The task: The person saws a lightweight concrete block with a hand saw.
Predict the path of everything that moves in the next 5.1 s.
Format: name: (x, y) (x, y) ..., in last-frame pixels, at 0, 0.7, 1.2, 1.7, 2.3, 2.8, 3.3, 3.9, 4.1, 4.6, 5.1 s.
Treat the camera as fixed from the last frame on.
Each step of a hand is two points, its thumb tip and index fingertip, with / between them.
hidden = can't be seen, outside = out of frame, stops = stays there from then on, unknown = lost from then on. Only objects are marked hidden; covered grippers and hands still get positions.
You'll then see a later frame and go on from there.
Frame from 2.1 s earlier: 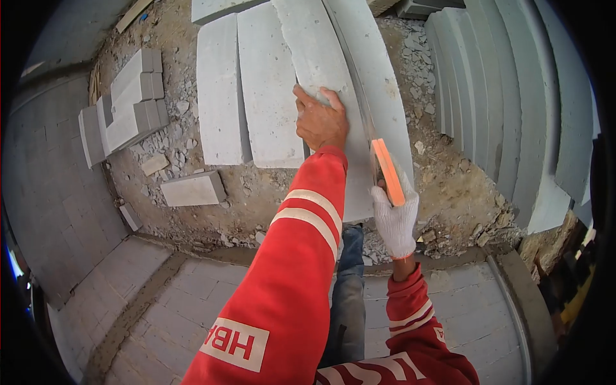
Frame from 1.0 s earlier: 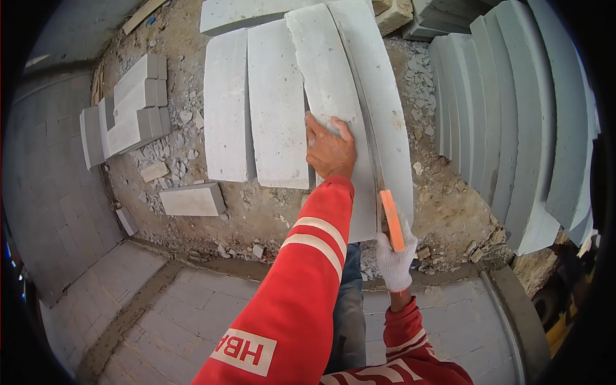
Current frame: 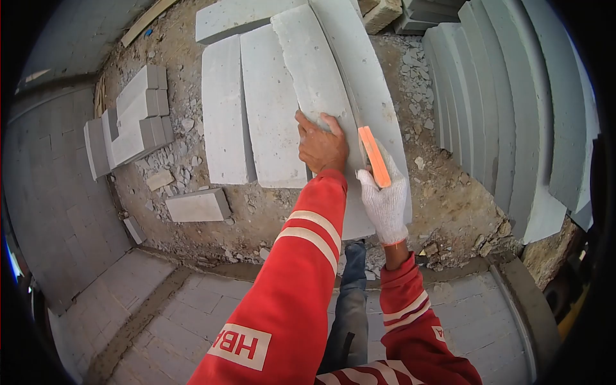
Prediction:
hand saw with orange handle: (361, 121) (382, 221) (380, 205) (378, 197) (352, 102) (353, 111) (369, 161) (367, 154) (350, 97) stops
right hand: (363, 176)/(374, 147) (377, 258)/(388, 233) (377, 243)/(389, 217) (377, 238)/(386, 212) (355, 160)/(366, 130) (358, 167)/(369, 140) (368, 219)/(381, 192) (367, 203)/(379, 174) (350, 149)/(360, 123) (352, 152)/(362, 126) (355, 155)/(365, 127)

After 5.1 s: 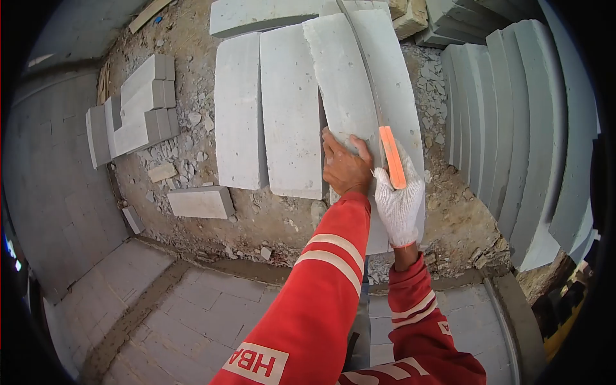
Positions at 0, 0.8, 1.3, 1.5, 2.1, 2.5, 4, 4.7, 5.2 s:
hand saw with orange handle: (381, 122) (386, 131) (388, 140) (394, 230) (394, 224) (392, 175) (371, 252) (372, 189) (379, 139)
right hand: (380, 181)/(393, 154) (381, 182)/(393, 155) (382, 198)/(395, 172) (389, 270)/(401, 246) (388, 264)/(401, 240) (386, 223)/(399, 199) (358, 287)/(375, 269) (359, 230)/(378, 209) (369, 195)/(383, 169)

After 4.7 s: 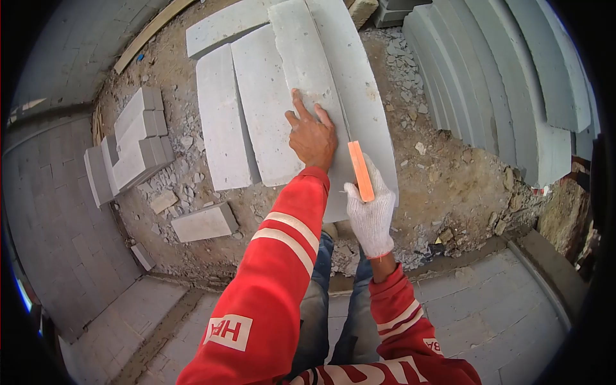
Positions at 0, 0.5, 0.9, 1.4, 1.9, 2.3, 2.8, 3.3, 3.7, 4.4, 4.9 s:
hand saw with orange handle: (350, 138) (344, 90) (362, 169) (361, 189) (364, 211) (361, 181) (365, 178) (363, 182) (358, 170) (363, 185) (356, 146)
right hand: (349, 184)/(362, 157) (349, 144)/(355, 116) (364, 210)/(371, 181) (358, 227)/(370, 201) (360, 258)/(373, 231) (354, 238)/(369, 208) (362, 238)/(373, 210) (359, 242)/(372, 213) (355, 218)/(367, 190) (360, 243)/(374, 217) (359, 203)/(371, 174)

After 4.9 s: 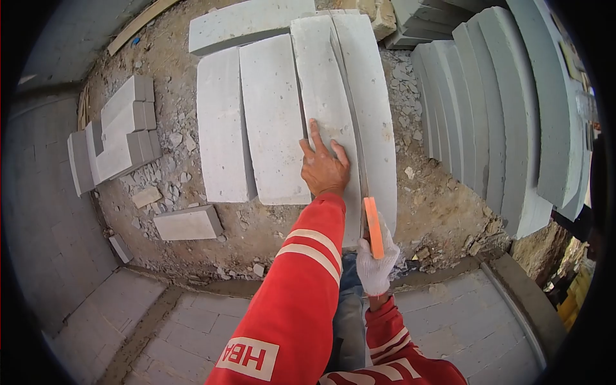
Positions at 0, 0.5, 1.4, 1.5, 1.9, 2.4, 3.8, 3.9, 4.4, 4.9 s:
hand saw with orange handle: (365, 188) (355, 95) (363, 158) (365, 204) (361, 161) (363, 189) (368, 223) (364, 172) (362, 166) (361, 164)
right hand: (361, 240)/(376, 217) (355, 143)/(364, 127) (358, 207)/(371, 180) (360, 246)/(373, 220) (355, 216)/(368, 189) (355, 240)/(371, 214) (364, 269)/(375, 245) (358, 229)/(371, 202) (358, 221)/(371, 195) (354, 217)/(370, 191)

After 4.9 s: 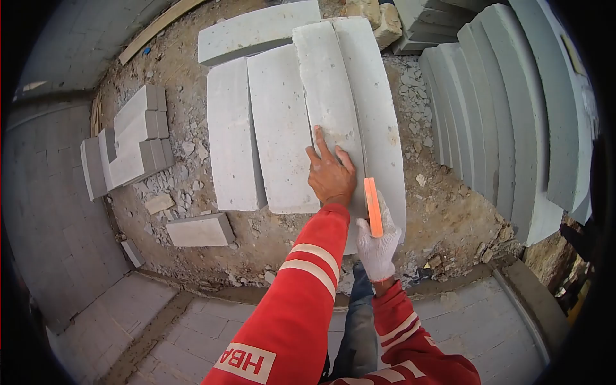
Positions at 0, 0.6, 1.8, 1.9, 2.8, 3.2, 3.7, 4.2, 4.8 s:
hand saw with orange handle: (367, 172) (374, 187) (372, 194) (369, 170) (371, 182) (360, 115) (356, 97) (361, 120) (364, 139)
right hand: (361, 226)/(376, 200) (370, 243)/(383, 217) (365, 234)/(379, 206) (363, 226)/(377, 198) (366, 223)/(380, 194) (359, 165)/(368, 143) (356, 149)/(363, 131) (357, 181)/(368, 158) (361, 195)/(373, 169)

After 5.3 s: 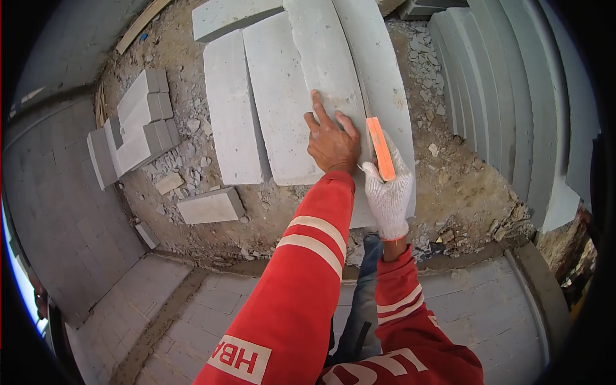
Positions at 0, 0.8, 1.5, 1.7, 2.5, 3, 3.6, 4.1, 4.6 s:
hand saw with orange handle: (369, 114) (381, 177) (364, 85) (374, 142) (381, 197) (380, 178) (377, 151) (377, 138) (403, 225)
right hand: (363, 172)/(378, 143) (377, 222)/(388, 192) (364, 143)/(374, 118) (370, 194)/(384, 165) (375, 244)/(387, 220) (381, 237)/(395, 210) (375, 204)/(390, 175) (374, 197)/(389, 168) (392, 293)/(410, 266)

